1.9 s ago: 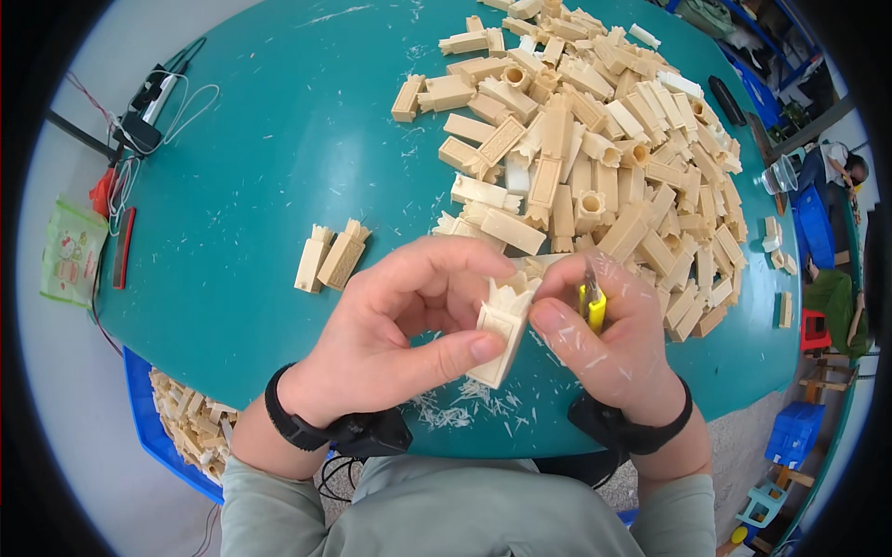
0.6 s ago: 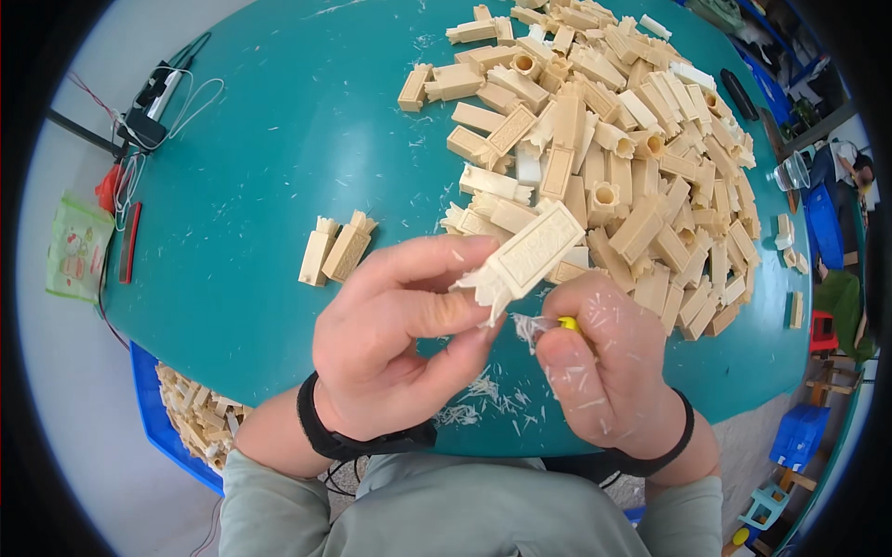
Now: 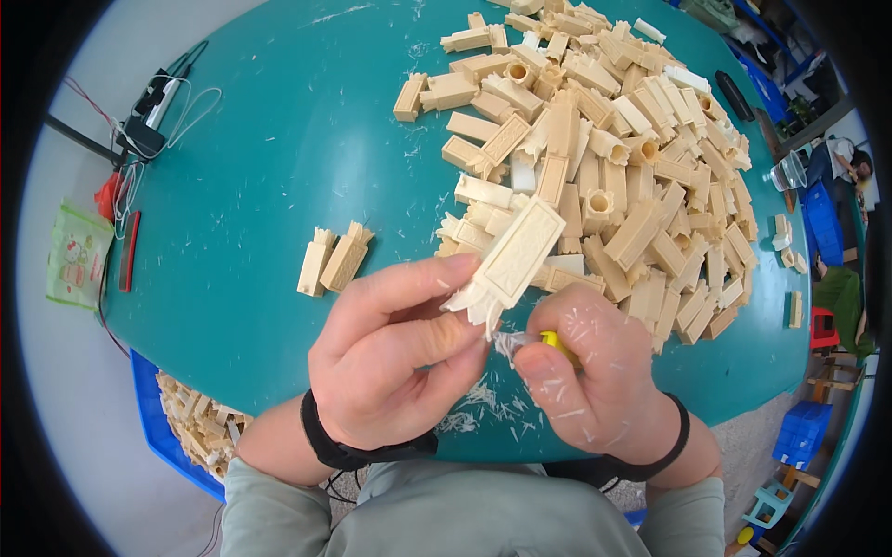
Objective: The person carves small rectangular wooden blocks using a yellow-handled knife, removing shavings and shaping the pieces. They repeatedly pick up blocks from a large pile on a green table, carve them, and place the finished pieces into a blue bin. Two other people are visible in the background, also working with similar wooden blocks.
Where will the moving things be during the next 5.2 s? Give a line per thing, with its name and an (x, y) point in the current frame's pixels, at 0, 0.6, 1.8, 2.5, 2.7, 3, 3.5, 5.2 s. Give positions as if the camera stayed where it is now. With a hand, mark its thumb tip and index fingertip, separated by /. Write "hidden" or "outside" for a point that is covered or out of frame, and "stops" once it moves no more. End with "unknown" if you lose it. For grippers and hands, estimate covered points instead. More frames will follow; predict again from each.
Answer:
yellow-handled knife: (545, 340) (598, 295) (562, 263) (560, 262) (558, 256) (561, 265) (575, 266) (588, 269)
cream carved block: (513, 260) (497, 256) (468, 243) (462, 242) (460, 233) (451, 234) (454, 234) hidden
left hand: (476, 334)/(468, 327) (452, 301)/(434, 301) (436, 281)/(435, 275) (430, 277)/(422, 273) (431, 270)/(421, 267) (425, 274)/(418, 271) (429, 267)/(425, 263) (434, 266)/(424, 264)
right hand: (505, 359)/(535, 341) (561, 312)/(568, 279) (539, 276)/(556, 242) (534, 277)/(550, 239) (535, 267)/(546, 237) (538, 287)/(536, 239) (544, 288)/(553, 250) (566, 302)/(554, 274)

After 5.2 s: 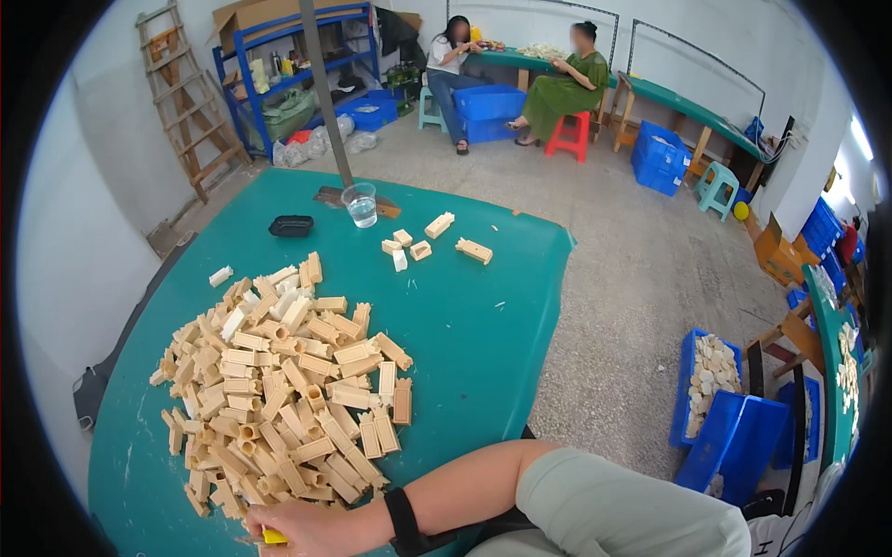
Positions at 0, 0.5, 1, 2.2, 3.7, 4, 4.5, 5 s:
yellow-handled knife: (270, 536) (272, 539) (284, 547) (300, 556) (287, 533) (297, 555) outside (298, 544)
right hand: outside/(268, 549) outside/(262, 543) outside/(266, 542) outside (290, 553)/(301, 539) outside/(304, 555) outside outside/(304, 540)

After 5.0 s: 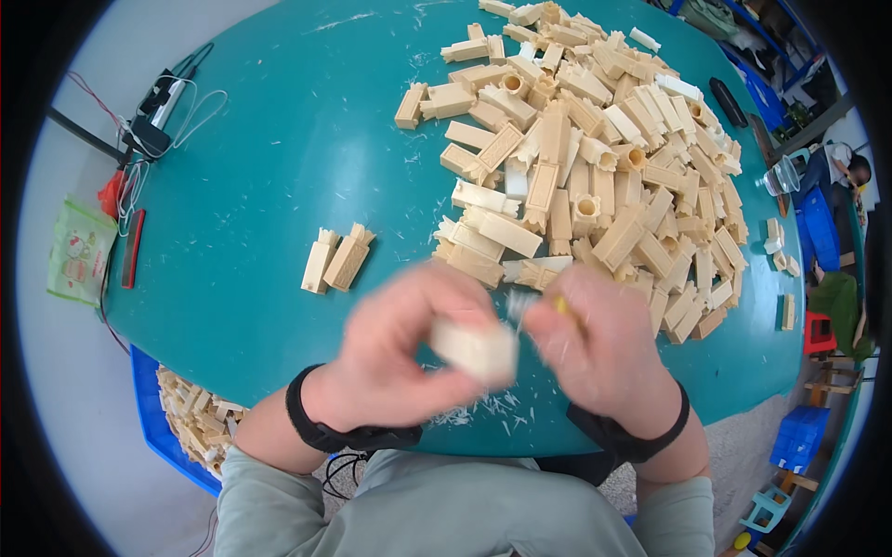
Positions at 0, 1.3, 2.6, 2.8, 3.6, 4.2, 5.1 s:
yellow-handled knife: (557, 304) (555, 324) (553, 270) (556, 258) (556, 260) (569, 308) (540, 326)
cream carved block: (474, 348) (465, 335) (475, 330) (441, 285) (373, 262) stops
tan carved block: (468, 265) (468, 265) (468, 265) (468, 265) (481, 275) (488, 293) (452, 307)
left hand: (502, 403)/(494, 355) (492, 374)/(474, 307) (472, 326)/(477, 307) (438, 298)/(447, 272) (457, 299)/(476, 266) (496, 325)/(485, 262) (479, 331)/(443, 283)
right hand: (522, 309)/(559, 306) (508, 352)/(553, 327) (533, 284)/(553, 304) (551, 266)/(568, 294) (553, 264)/(565, 293) (519, 331)/(538, 299) (500, 343)/(537, 334)

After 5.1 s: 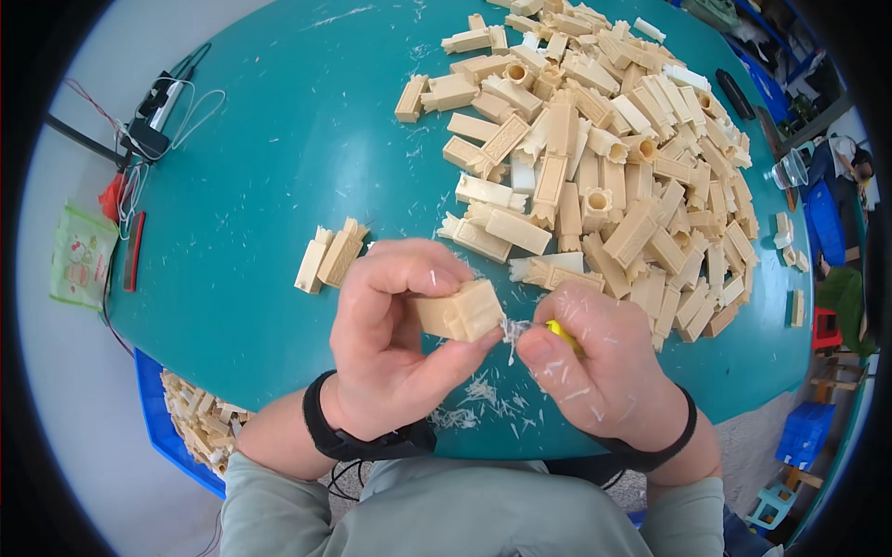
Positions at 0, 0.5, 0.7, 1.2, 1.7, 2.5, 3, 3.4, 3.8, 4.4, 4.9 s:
yellow-handled knife: (552, 329) (556, 328) (556, 326) (580, 288) (570, 327) (564, 329) (560, 333) (585, 285) (565, 309) (553, 271) (518, 308)
tan carved block: (459, 312) (469, 321) (469, 323) (496, 360) (477, 331) (471, 335) (475, 336) (495, 394) (475, 313) (476, 342) (440, 271)
left hand: (487, 335)/(448, 286) (488, 350)/(455, 293) (486, 352)/(459, 295) (499, 393)/(499, 329) (492, 370)/(480, 300) (494, 378)/(473, 293) (499, 379)/(470, 301) (502, 448)/(498, 351) (478, 334)/(472, 285) (471, 328)/(469, 314) (403, 263)/(390, 216)
right hand: (510, 348)/(549, 337) (509, 352)/(557, 336) (511, 350)/(558, 334) (545, 301)/(580, 309) (527, 356)/(568, 336) (521, 362)/(564, 341) (510, 367)/(561, 339) (541, 307)/(578, 302) (533, 326)/(564, 332) (530, 300)/(555, 311) (499, 333)/(523, 304)

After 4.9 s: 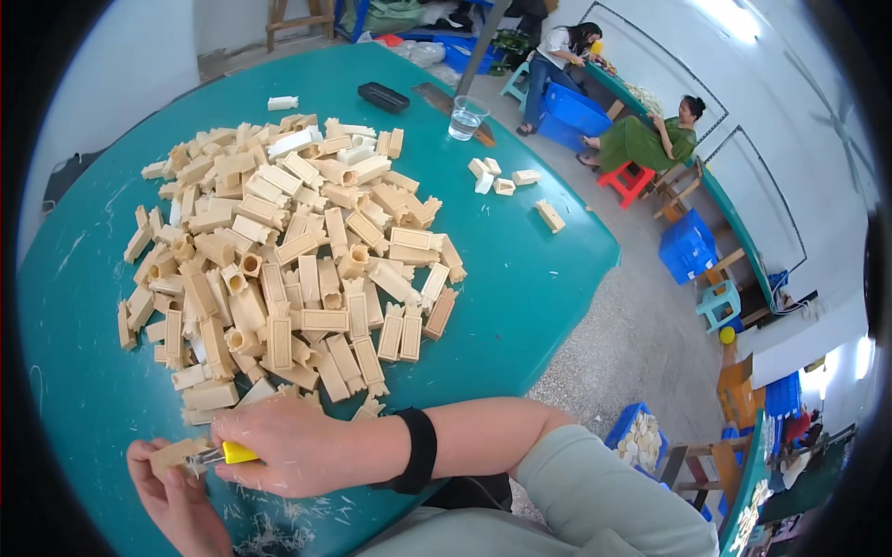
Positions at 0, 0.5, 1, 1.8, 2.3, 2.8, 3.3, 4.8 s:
yellow-handled knife: (231, 453) (256, 424) (248, 438) (247, 465) (248, 466) (246, 456) (231, 406) (243, 453)
tan carved block: (178, 458) (160, 470) (146, 491) (146, 454) (149, 453) (146, 459) (153, 469) (149, 485)
pale beige carved block: (199, 400) (199, 400) (199, 400) (199, 400) (199, 400) (199, 400) (199, 400) (177, 479)
left hand: (169, 462)/(149, 434) (230, 489)/(186, 417) (223, 482)/(177, 448) (209, 486)/(195, 483) (210, 484)/(195, 483) (211, 482)/(189, 485) (183, 464)/(163, 446) (222, 487)/(177, 454)
right hand: (228, 477)/(236, 446) (225, 449)/(223, 430) (236, 471)/(244, 443) (236, 494)/(254, 470) (236, 497)/(254, 471) (232, 483)/(253, 459) (221, 416)/(244, 419) (234, 482)/(252, 459)

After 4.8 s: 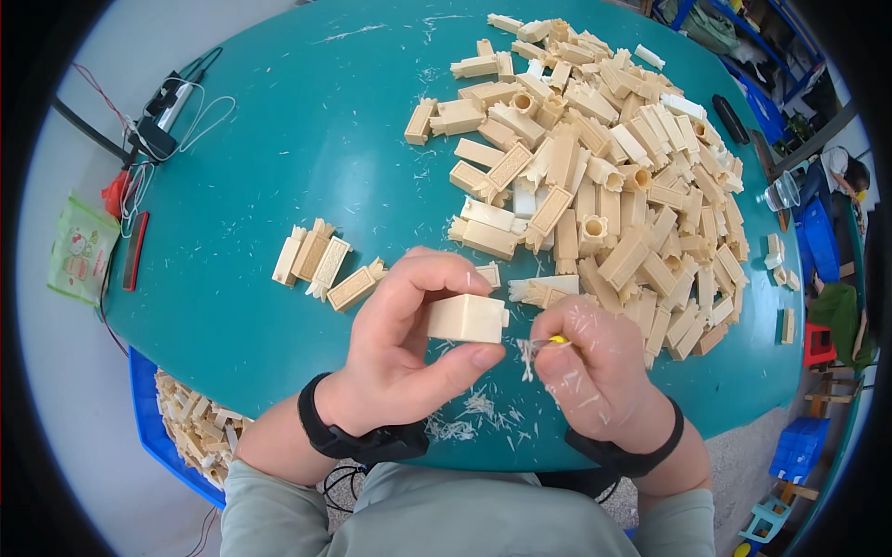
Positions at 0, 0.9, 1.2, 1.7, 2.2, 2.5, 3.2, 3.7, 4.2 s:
yellow-handled knife: (555, 341) (582, 292) (565, 298) (561, 330) (553, 333) (554, 332) (568, 307) (557, 331) (554, 335)
pale beige carved block: (466, 319) (487, 375) (487, 305) (472, 335) (470, 326) (475, 323) (483, 345) (474, 311) (475, 315)
left hand: (493, 357)/(480, 291) (500, 408)/(495, 341) (502, 357)/(497, 273) (489, 370)/(478, 297) (483, 342)/(487, 300) (496, 361)/(491, 303) (492, 381)/(502, 324) (483, 353)/(482, 288) (480, 340)/(466, 290)
right hand: (522, 362)/(545, 349) (542, 312)/(567, 316) (555, 308)/(563, 317) (527, 349)/(548, 331) (521, 353)/(543, 337) (518, 353)/(545, 335) (534, 325)/(553, 320) (526, 349)/(546, 342) (519, 355)/(546, 343)

